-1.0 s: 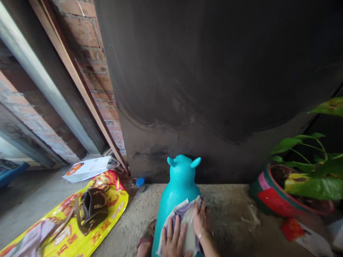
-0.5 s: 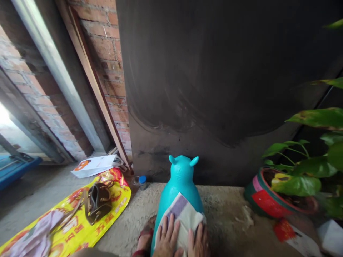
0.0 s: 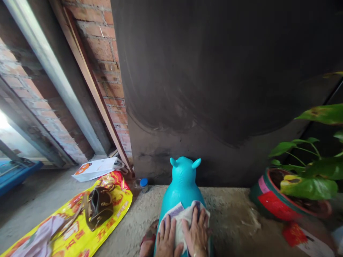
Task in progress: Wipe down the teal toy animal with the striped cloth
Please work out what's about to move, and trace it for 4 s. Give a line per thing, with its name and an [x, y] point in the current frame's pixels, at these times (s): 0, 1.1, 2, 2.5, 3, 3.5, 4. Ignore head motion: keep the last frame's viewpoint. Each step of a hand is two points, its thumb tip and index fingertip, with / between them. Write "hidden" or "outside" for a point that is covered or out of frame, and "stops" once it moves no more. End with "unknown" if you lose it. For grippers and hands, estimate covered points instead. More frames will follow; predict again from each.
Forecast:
purple and white striped cloth: [182, 221] [184, 243] [184, 249] outside [184, 233] [183, 211] [183, 229]
left hand: [179, 244]/[174, 222] outside/[162, 239] outside/[165, 253] [157, 225]/[165, 219] [173, 253]/[174, 227] [177, 223]/[171, 205] outside/[168, 229]

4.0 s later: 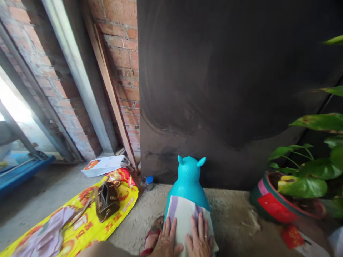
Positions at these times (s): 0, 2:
purple and white striped cloth: [188, 222] [178, 216]
right hand: [190, 234]/[191, 218] [167, 229]/[165, 218]

